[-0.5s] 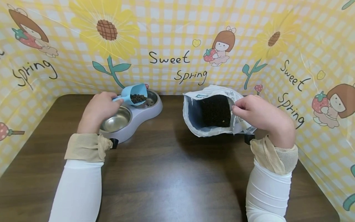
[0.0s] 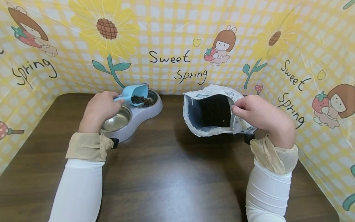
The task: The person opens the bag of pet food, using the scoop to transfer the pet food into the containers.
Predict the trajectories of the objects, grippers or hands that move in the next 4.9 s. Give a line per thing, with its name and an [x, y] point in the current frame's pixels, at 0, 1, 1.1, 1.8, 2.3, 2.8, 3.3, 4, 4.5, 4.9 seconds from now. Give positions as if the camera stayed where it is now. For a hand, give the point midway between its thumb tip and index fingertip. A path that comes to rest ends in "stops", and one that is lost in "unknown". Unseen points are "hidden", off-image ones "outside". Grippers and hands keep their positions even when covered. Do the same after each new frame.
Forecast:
light blue plastic scoop: [133, 94] [134, 92] [134, 91] [135, 88] [139, 81] [150, 76] [167, 95] [190, 118] [201, 110] [201, 111]
left hand: [117, 101] [118, 99] [118, 99] [120, 95] [122, 92] [128, 90] [135, 108] [168, 128] [180, 123] [182, 122]
right hand: [234, 111] [234, 111] [234, 111] [228, 114] [228, 113] [227, 113] [228, 113] [226, 114] stops

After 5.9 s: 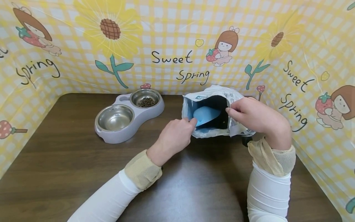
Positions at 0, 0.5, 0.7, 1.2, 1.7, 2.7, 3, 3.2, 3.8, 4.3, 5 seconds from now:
light blue plastic scoop: [204, 115] [203, 118] [203, 118] [202, 117] [202, 113] [199, 113] [199, 114] [200, 112] [194, 113] [180, 112] [150, 92]
left hand: [185, 126] [188, 129] [188, 127] [182, 122] [176, 117] [170, 118] [169, 118] [170, 117] [161, 115] [142, 114] [116, 101]

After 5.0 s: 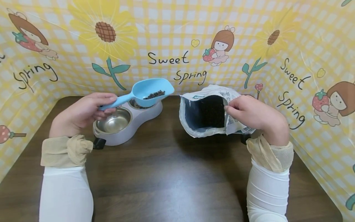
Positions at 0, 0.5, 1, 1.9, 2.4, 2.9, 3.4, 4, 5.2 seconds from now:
light blue plastic scoop: [146, 93] [138, 91] [134, 93] [133, 95] [132, 92] [132, 92] [132, 91] [132, 90] [154, 80]
left hand: [112, 104] [113, 101] [112, 102] [117, 99] [116, 98] [116, 98] [116, 97] stops

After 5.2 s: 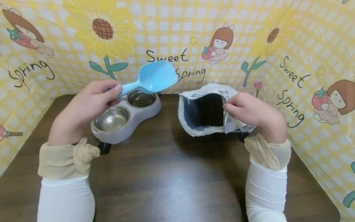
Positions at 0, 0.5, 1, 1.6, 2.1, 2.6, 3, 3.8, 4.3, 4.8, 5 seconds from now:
light blue plastic scoop: [152, 78] [174, 109] [190, 115] [197, 110] [202, 108] [201, 115] [199, 115] stops
left hand: [115, 94] [131, 112] [160, 117] [180, 120] [186, 119] [185, 124] [184, 123] [179, 119] stops

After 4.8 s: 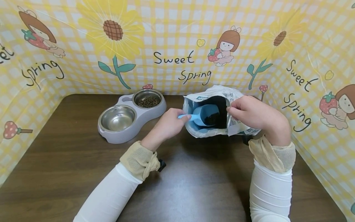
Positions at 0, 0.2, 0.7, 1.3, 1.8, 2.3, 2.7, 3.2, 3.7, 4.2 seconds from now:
light blue plastic scoop: [204, 116] [203, 116] [203, 115] [203, 114] [204, 112] [200, 112] [195, 114] [183, 113] [162, 106] [131, 98]
left hand: [182, 120] [182, 120] [184, 120] [182, 119] [180, 117] [171, 115] [164, 113] [146, 110] [123, 104] [95, 101]

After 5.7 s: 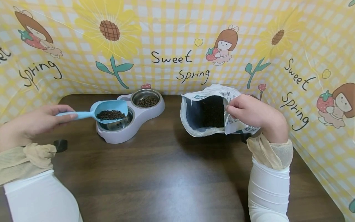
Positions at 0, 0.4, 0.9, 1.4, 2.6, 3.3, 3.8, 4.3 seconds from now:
light blue plastic scoop: [105, 112] [102, 110] [100, 108] [102, 102] [151, 112] [190, 116] [195, 114] [198, 112]
left hand: [73, 117] [72, 118] [72, 117] [74, 111] [112, 115] [156, 119] [168, 118] [179, 119]

